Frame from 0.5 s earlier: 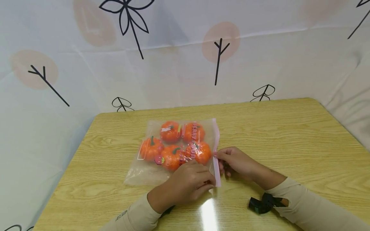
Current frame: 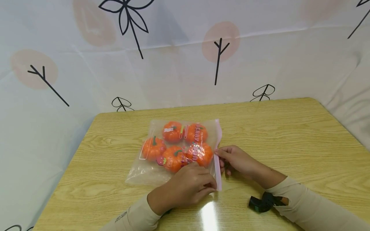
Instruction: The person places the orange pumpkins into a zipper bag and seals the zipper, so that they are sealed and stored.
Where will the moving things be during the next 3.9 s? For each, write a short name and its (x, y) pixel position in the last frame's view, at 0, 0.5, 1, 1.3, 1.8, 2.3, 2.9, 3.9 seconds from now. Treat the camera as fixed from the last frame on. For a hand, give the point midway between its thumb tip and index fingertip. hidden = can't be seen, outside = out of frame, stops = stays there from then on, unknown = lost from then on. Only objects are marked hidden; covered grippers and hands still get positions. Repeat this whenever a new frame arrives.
clear zipper bag of orange pumpkins: (179, 151) (180, 151) (181, 151) (182, 151) (183, 151) (184, 151) (186, 152) hidden
left hand: (221, 191) (220, 193) (220, 193) (221, 193) (220, 194) (220, 196) (219, 202) unknown
right hand: (221, 157) (223, 154) (225, 151) (226, 150) (227, 148) (230, 145) (233, 140) unknown

